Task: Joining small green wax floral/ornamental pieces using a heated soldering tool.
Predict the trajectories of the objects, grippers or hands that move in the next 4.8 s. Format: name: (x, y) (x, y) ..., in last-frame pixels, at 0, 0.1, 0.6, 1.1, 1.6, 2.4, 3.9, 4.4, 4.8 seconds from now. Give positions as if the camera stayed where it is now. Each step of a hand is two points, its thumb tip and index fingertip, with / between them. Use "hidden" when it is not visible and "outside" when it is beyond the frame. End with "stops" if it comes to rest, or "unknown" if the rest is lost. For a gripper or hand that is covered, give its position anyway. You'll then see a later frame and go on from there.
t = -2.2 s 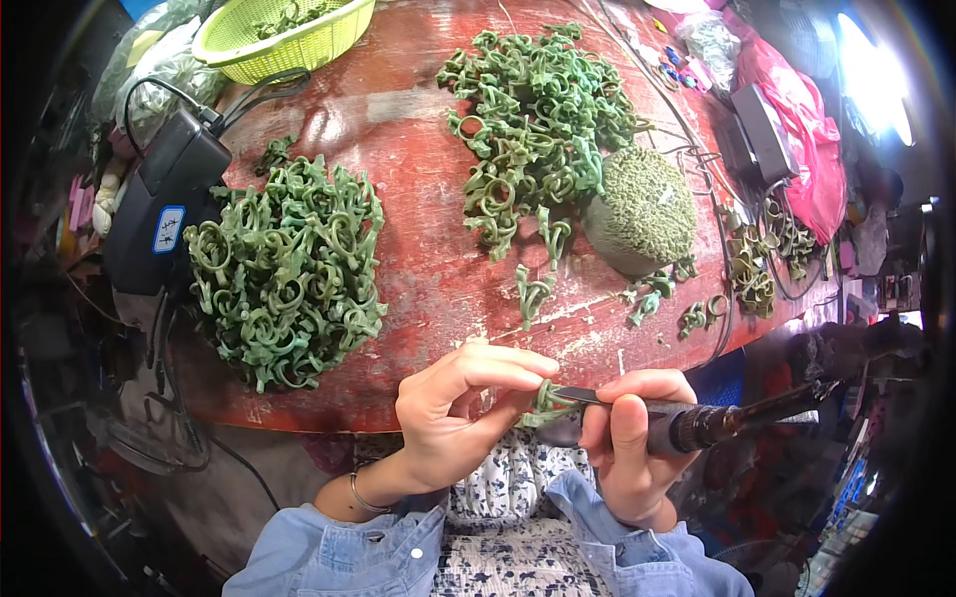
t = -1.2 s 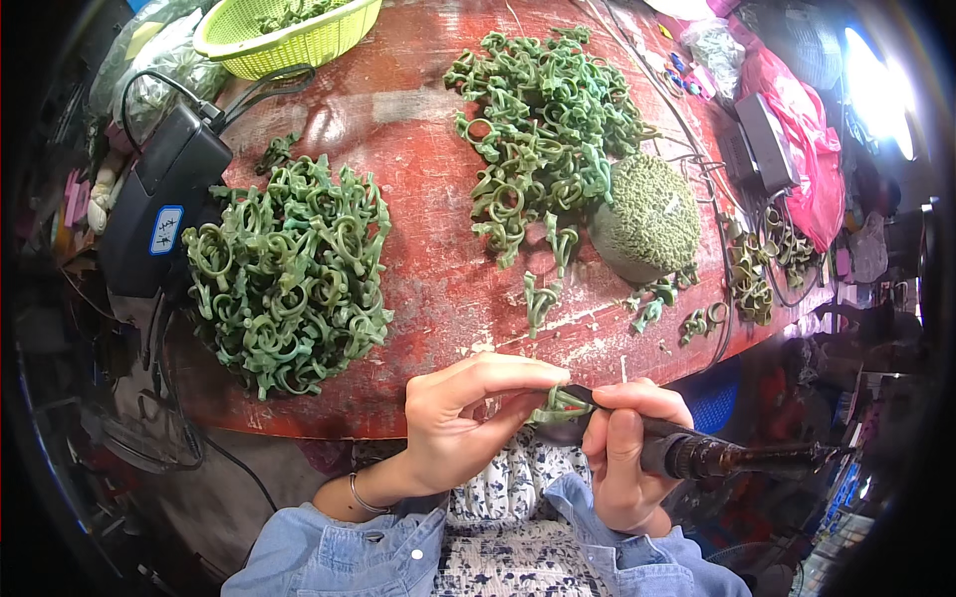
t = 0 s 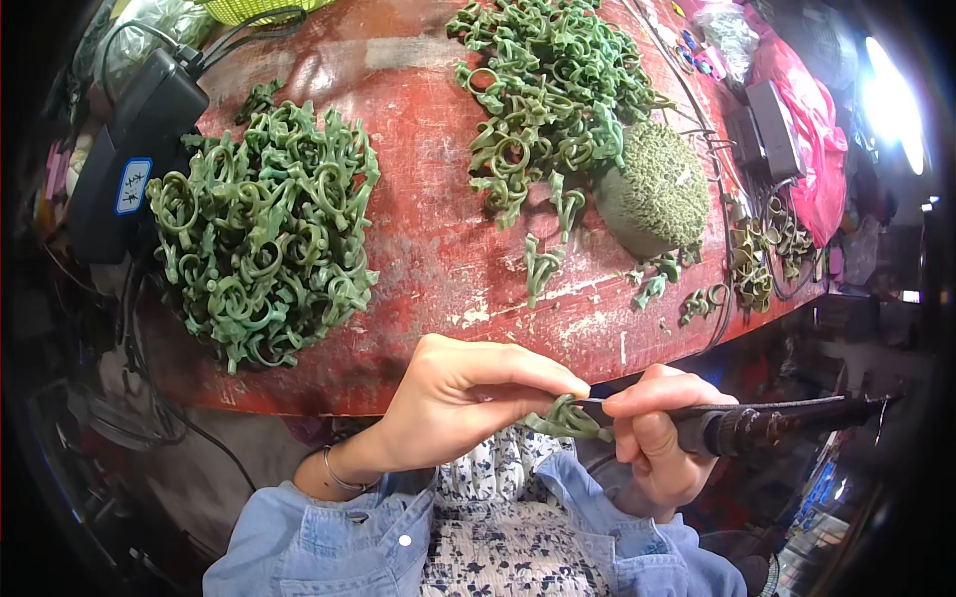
soldering iron: (735, 430) (736, 430) (739, 434) (735, 425) (746, 411) (743, 434) (734, 424) (751, 412) (743, 409)
flat metal scraper blade: (717, 407) (714, 406) (713, 410) (703, 402) (701, 396) (727, 386) (725, 385) (713, 391) (722, 369)
left hand: (550, 408)/(569, 387) (548, 409)/(576, 384) (554, 407)/(578, 385) (554, 407)/(580, 386) (558, 404)/(576, 380) (556, 395)/(571, 375) (540, 387)/(575, 369) (540, 390)/(574, 370) (551, 397)/(579, 373)
right hand: (643, 417)/(611, 395) (643, 421)/(610, 400) (661, 411)/(629, 400) (658, 410)/(622, 409) (692, 396)/(664, 394) (680, 384)/(653, 375) (674, 385)/(634, 378) (695, 411)/(634, 412) (691, 370)/(651, 368)

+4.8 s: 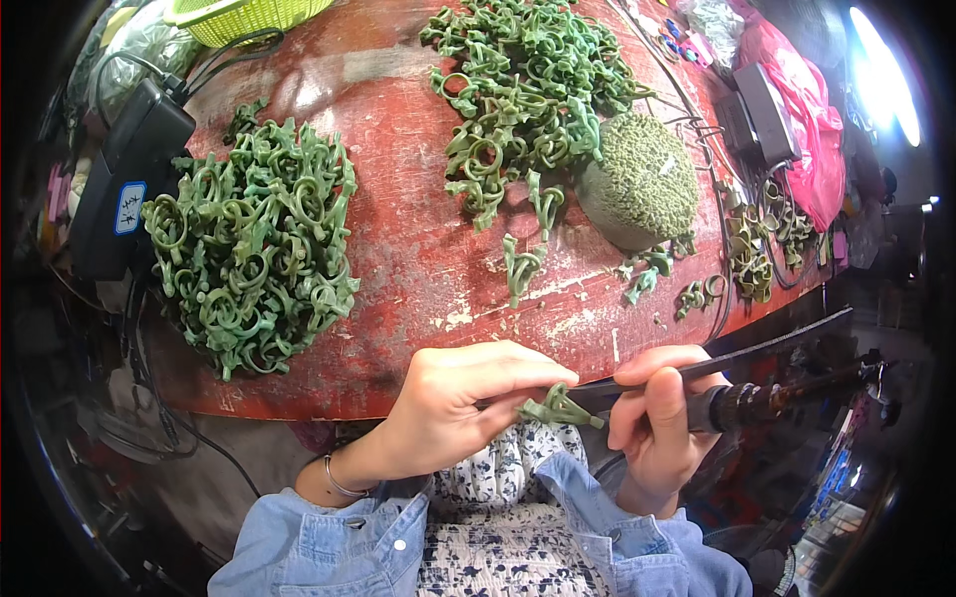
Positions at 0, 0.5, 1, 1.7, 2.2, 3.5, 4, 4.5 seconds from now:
green wax ring piece: (559, 407) (560, 408) (557, 414) (525, 362) (516, 338) (505, 330) stops
soldering iron: (738, 406) (735, 422) (749, 403) (656, 339) (615, 371) (601, 372) stops
flat metal scraper blade: (714, 364) (723, 380) (715, 378) (670, 390) (632, 410) stops
left hand: (539, 399)/(566, 373) (525, 414)/(585, 376) (524, 412)/(586, 381) (541, 395)/(551, 313) (503, 342)/(531, 294) (484, 322)/(521, 293) stops
right hand: (678, 367)/(639, 366) (668, 391)/(625, 384) (701, 393)/(656, 402) (615, 358)/(658, 329) (574, 390)/(608, 364) (563, 386)/(603, 363) stops

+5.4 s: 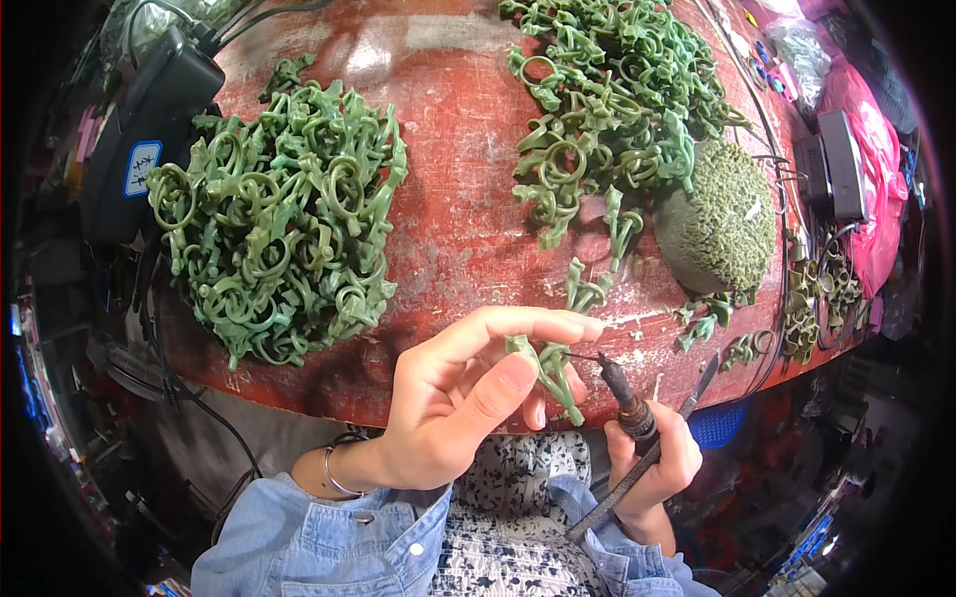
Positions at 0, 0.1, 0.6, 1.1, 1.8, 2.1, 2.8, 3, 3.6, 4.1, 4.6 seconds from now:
green wax ring piece: (548, 370) (546, 369) (547, 370) (552, 377) (548, 383) (547, 380) (567, 393) (572, 403) (575, 405) (548, 365) hidden
soldering iron: (635, 416) (635, 417) (649, 425) (635, 422) (627, 423) (636, 422) (656, 427) (646, 428) (663, 419) (650, 424) (629, 426)
left hand: (523, 362)/(564, 330) (520, 360)/(562, 328) (521, 362)/(564, 327) (538, 370)/(571, 341) (549, 375)/(579, 352) (548, 372)/(578, 351) (573, 432)/(594, 337) (573, 444)/(588, 319) (563, 455)/(592, 335) (537, 403)/(549, 297) unknown
right hand: (592, 421)/(638, 404) (592, 421)/(637, 404) (607, 438)/(640, 410) (595, 438)/(636, 404) (587, 438)/(632, 406) (596, 437)/(636, 407) (605, 444)/(626, 404) (575, 435)/(610, 390) (583, 431)/(594, 411) (622, 444)/(635, 409) (598, 444)/(622, 421)

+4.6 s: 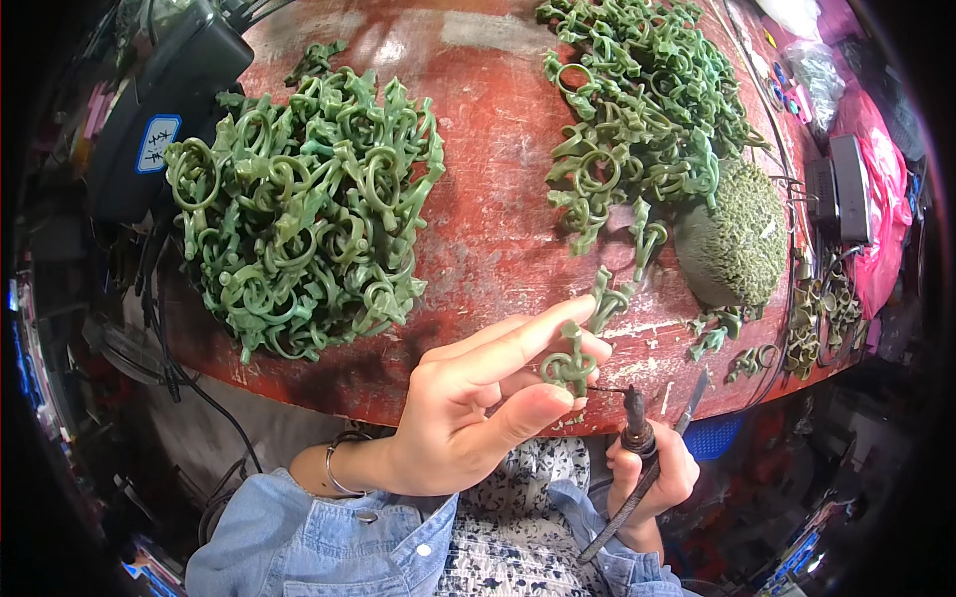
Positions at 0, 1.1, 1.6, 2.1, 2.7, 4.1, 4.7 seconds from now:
right hand: (609, 450)/(631, 428) (608, 447)/(632, 427) (609, 448)/(632, 428) (611, 448)/(634, 427) (610, 446)/(632, 427) (598, 440)/(638, 418) (591, 437)/(634, 416)

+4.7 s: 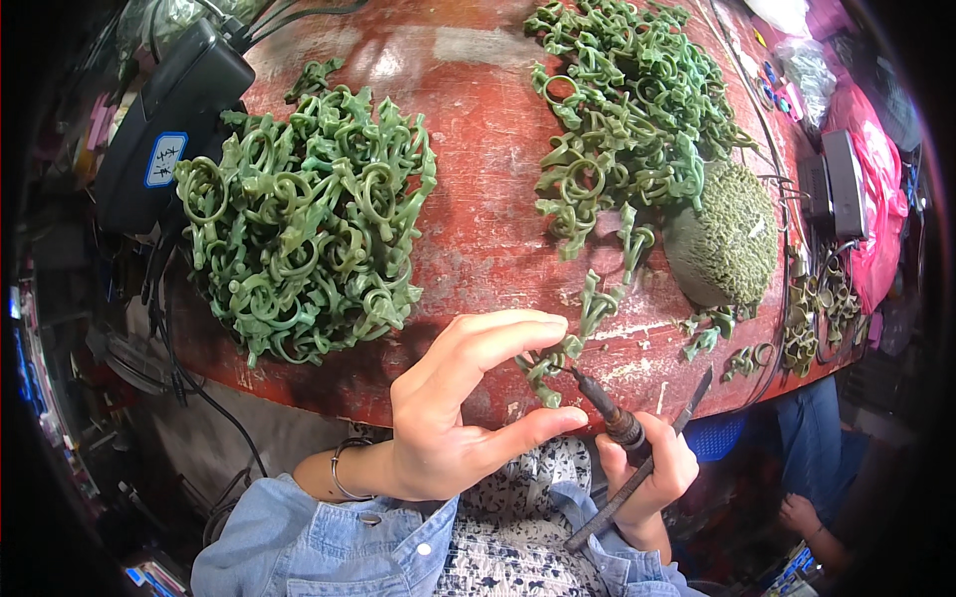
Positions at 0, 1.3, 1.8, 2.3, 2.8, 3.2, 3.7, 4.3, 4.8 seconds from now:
left hand: (573, 419)/(546, 330) (573, 418)/(546, 331) (571, 409)/(546, 323) (552, 401)/(546, 321) stops

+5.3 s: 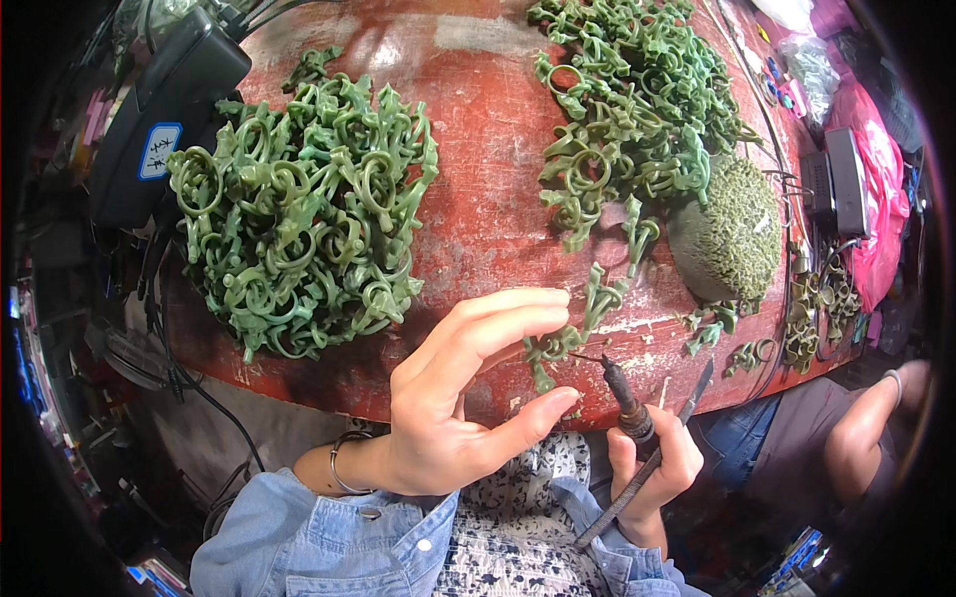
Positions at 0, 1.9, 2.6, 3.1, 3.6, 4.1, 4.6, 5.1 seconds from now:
green wax ring piece: (550, 352) (551, 356) (547, 355) (549, 358) (551, 358) (556, 367) stops
soldering iron: (633, 419) (624, 418) (630, 416) (640, 418) (639, 422) (648, 441) (636, 433) (640, 431)
left hand: (554, 396)/(549, 315) (566, 386)/(557, 312) (568, 391)/(553, 314) (566, 403)/(543, 311) (568, 409)/(544, 313) (572, 435)/(548, 314) (570, 450)/(546, 318) (575, 430)/(554, 325)
right hand: (600, 428)/(638, 410) (588, 429)/(634, 411) (597, 425)/(637, 410) (606, 428)/(643, 410) (601, 432)/(637, 414) (623, 460)/(635, 431) (602, 447)/(624, 423) (607, 445)/(626, 424)

